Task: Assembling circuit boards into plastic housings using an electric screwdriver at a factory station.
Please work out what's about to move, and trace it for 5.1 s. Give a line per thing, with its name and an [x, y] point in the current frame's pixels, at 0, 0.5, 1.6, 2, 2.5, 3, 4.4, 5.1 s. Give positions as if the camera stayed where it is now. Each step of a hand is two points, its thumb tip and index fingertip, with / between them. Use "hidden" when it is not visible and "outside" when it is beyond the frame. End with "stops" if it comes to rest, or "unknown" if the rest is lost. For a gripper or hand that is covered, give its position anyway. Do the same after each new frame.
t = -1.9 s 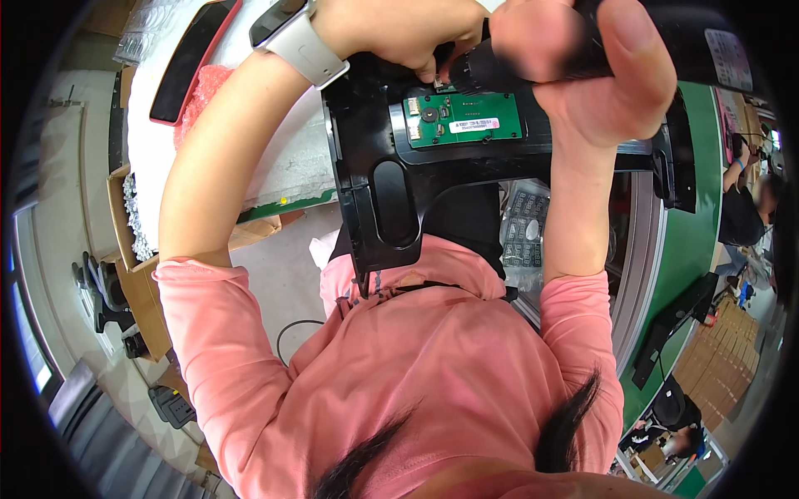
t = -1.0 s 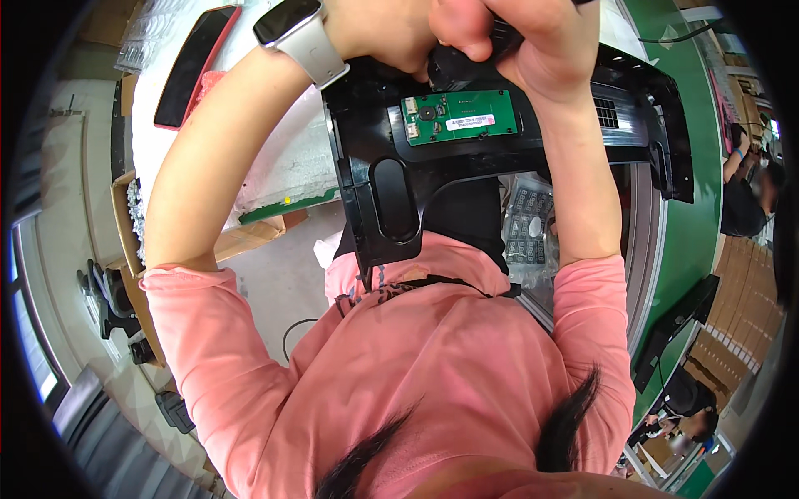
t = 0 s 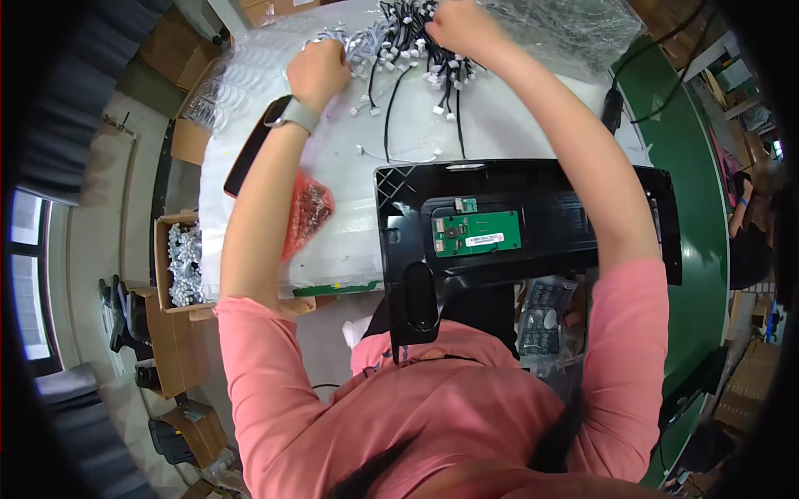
black plastic housing with green board: [524, 222] [524, 222] [524, 222] [524, 222] [515, 223] [515, 223] [542, 245] [516, 229]
black cable with white connectors: [452, 69] [457, 53] [517, 159] [488, 175] [506, 197] [495, 199] [358, 215] [319, 203]
short white ribbon cable: [346, 52] [349, 24] [461, 119] [440, 172] [423, 217] hidden hidden [383, 163]
left hand: [346, 61]/[335, 56] [351, 47]/[346, 38] [442, 126]/[472, 116] [452, 190]/[468, 180] [404, 210]/[407, 212] [423, 206]/[425, 204] [466, 237]/[481, 224] [404, 224]/[410, 223]
right hand: [429, 25]/[437, 20] [438, 2]/[446, 3] [482, 118]/[483, 139] [481, 199]/[491, 198] [512, 200]/[518, 195] [502, 206]/[506, 194] [482, 228]/[491, 225] [506, 215]/[514, 198]

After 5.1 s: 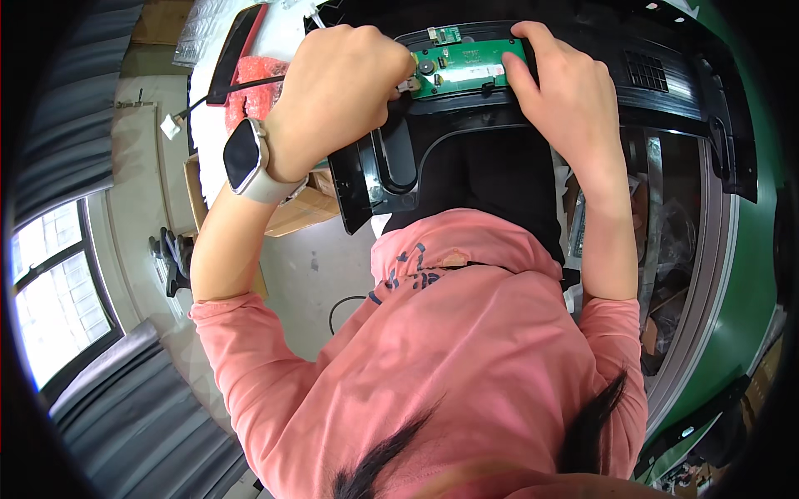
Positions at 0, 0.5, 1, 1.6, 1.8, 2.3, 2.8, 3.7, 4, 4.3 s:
black plastic housing with green board: [531, 72] [533, 74] [536, 69] [519, 54] [513, 51] [491, 59] [407, 85] [482, 92] [501, 83] [495, 89]
black cable with white connectors: [268, 81] [278, 71] [311, 84] [298, 93] [298, 93] [298, 93] [298, 93] [327, 47] [325, 45] [298, 55]
short white ribbon cable: [320, 22] [320, 22] [320, 22] [438, 41] [445, 39] [419, 41] [406, 35] stops
left hand: [378, 81]/[382, 78] [387, 84]/[393, 79] [414, 82]/[418, 75] [333, 135]/[313, 117] [352, 68]/[333, 40] [356, 59]/[342, 39] [319, 110]/[277, 54] [356, 57]/[339, 32] [357, 63]/[340, 31] [350, 71]/[335, 39]
right hand: [510, 52]/[518, 32] [513, 52]/[521, 33] [506, 37]/[516, 32] [486, 30]/[484, 20] [493, 40]/[493, 36] [450, 31]/[451, 20] [473, 72]/[486, 58] [573, 212]/[584, 213] [521, 108]/[520, 97] [520, 101]/[524, 94]

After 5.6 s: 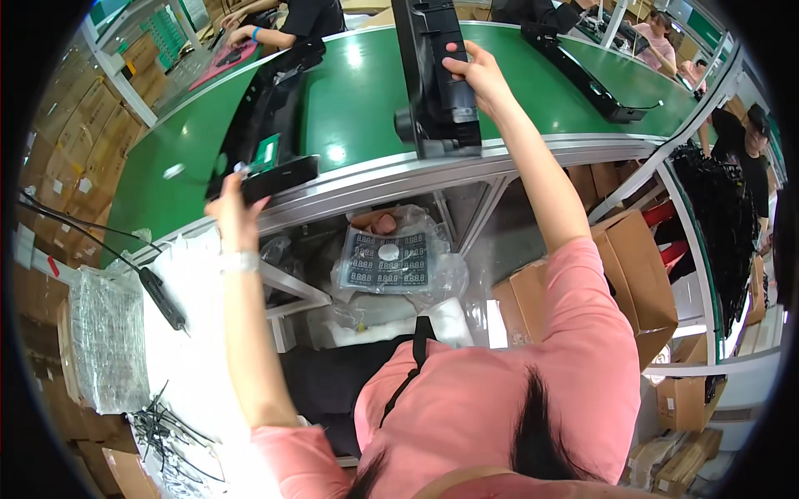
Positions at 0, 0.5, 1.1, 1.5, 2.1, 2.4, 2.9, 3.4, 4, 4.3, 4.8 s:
black electric screwdriver: [161, 298] [161, 298] [161, 298] [170, 271] [110, 301] [125, 362] [169, 462] [179, 472] [183, 469] [162, 447] [153, 318]
black plastic housing with green board: [268, 122] [292, 79] hidden hidden hidden hidden hidden hidden hidden hidden hidden
black plastic housing with green board: [434, 62] [230, 220] [238, 378] stops
tiny black screw: hidden hidden hidden hidden outside outside [230, 496] [235, 494] [237, 494] hidden hidden
left hand: [238, 172]/[238, 174] [130, 346]/[151, 308] [229, 485]/[236, 483] outside outside outside outside/[230, 498] outside/[234, 492] outside/[237, 494] [229, 497]/[218, 489] [85, 371]/[86, 371]
right hand: [437, 60]/[437, 48] [316, 143]/[297, 122] [195, 282]/[184, 291] [164, 287]/[167, 261] [87, 303]/[94, 306] [79, 365]/[87, 375] [106, 447]/[110, 460] [127, 453]/[119, 460] [126, 442]/[118, 451] [103, 403]/[102, 423] [143, 284]/[135, 290]

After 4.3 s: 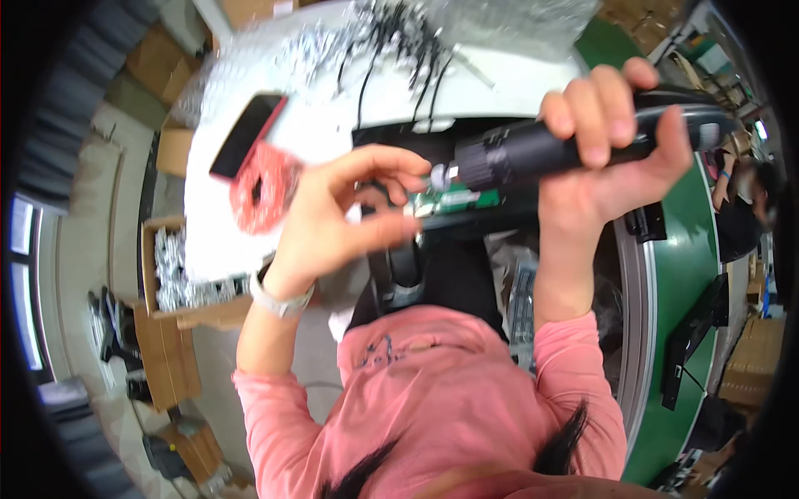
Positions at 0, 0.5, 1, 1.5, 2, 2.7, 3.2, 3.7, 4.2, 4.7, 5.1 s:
black electric screwdriver: [568, 140] [691, 201] [687, 188] [674, 202] [603, 176] [469, 116] [452, 132] [511, 93] [559, 93] [569, 81] [569, 81]
short white ribbon cable: hidden hidden hidden hidden hidden hidden hidden hidden hidden [343, 52] [324, 47]
small green circuit board: hidden hidden outside [494, 22] [446, 148] [442, 170] stops
left hand: [412, 192]/[419, 168] outside outside outside [430, 151]/[438, 142] [431, 167]/[454, 151] [428, 170]/[445, 161] [437, 171]/[445, 162] [327, 32]/[326, 23] [347, 60]/[332, 59] [329, 58]/[319, 60]
right hand: [684, 114]/[656, 71] [708, 217]/[697, 184] [690, 204]/[677, 176] [699, 214]/[684, 176] [667, 184]/[636, 124] [483, 76]/[482, 57] [426, 98]/[435, 80] [583, 23]/[546, 6] [560, 68]/[570, 75] [442, 40]/[452, 42] [448, 36]/[455, 40]

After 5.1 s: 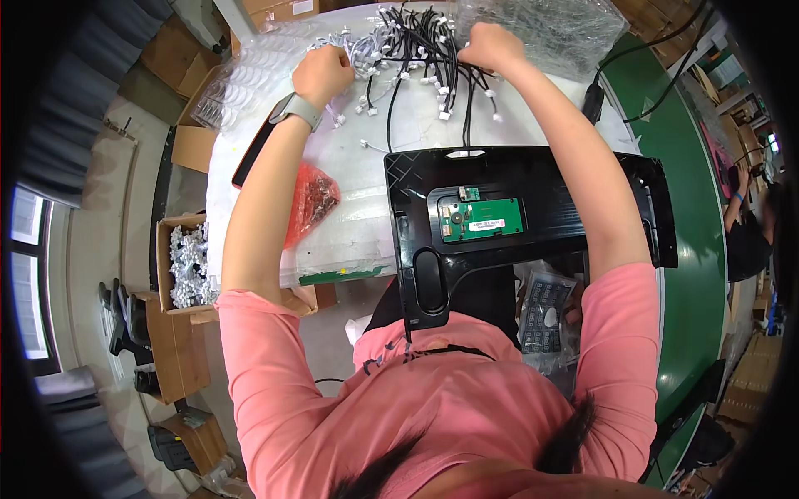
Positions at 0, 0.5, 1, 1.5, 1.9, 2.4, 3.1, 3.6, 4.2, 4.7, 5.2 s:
black plastic housing with green board: [527, 210] [527, 210] [527, 210] [519, 217] [513, 209] [538, 223] [538, 223] [538, 223] [523, 221] [519, 220] [525, 207]
black cable with white connectors: [477, 75] [520, 28] [526, 114] [523, 199] [560, 241] [531, 179] [580, 230] [336, 203] [322, 204] [344, 180] [370, 197]
short white ribbon cable: [348, 55] [355, 43] [454, 114] [443, 212] [441, 217] hidden hidden hidden hidden hidden [419, 178]
left hand: [353, 66]/[343, 68] [365, 32]/[370, 40] [452, 71]/[446, 65] [425, 198]/[428, 190] [420, 204]/[424, 198] [487, 198]/[494, 185] [566, 237]/[579, 229] [428, 217]/[434, 212] [413, 220]/[416, 214] [424, 216]/[425, 213] [446, 226]/[451, 223]
right hand: [474, 50]/[481, 54] outside [448, 63]/[462, 69] [505, 195]/[514, 202] [501, 191]/[507, 181] [521, 180]/[529, 181] [577, 219]/[584, 204] [484, 217]/[494, 218] [504, 207]/[514, 196] [500, 204]/[505, 190] [418, 149]/[422, 135]

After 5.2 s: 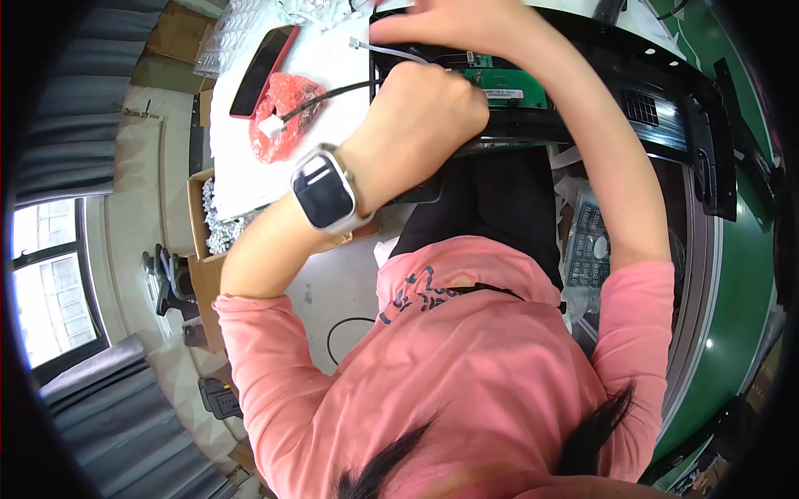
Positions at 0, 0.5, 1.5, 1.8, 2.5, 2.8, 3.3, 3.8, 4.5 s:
black plastic housing with green board: [549, 94] [549, 94] [540, 87] [587, 107] hidden hidden hidden hidden hidden
black plastic housing with green board: [743, 131] [743, 131] [743, 131] [781, 241] hidden hidden hidden [751, 180] [565, 112]
black cable with white connectors: [350, 87] [350, 81] [341, 83] [292, 98] [753, 105] hidden hidden hidden hidden
short white ribbon cable: [393, 52] [476, 63] [450, 50] [413, 61] [413, 61] hidden hidden hidden hidden
left hand: [447, 112]/[451, 106] [381, 88]/[364, 65] [405, 83]/[392, 52] [337, 105]/[344, 76] [741, 137]/[729, 126] [738, 189]/[734, 169] unknown
right hand: [379, 19]/[389, 8] [510, 67]/[515, 60] [478, 55]/[482, 44] unknown

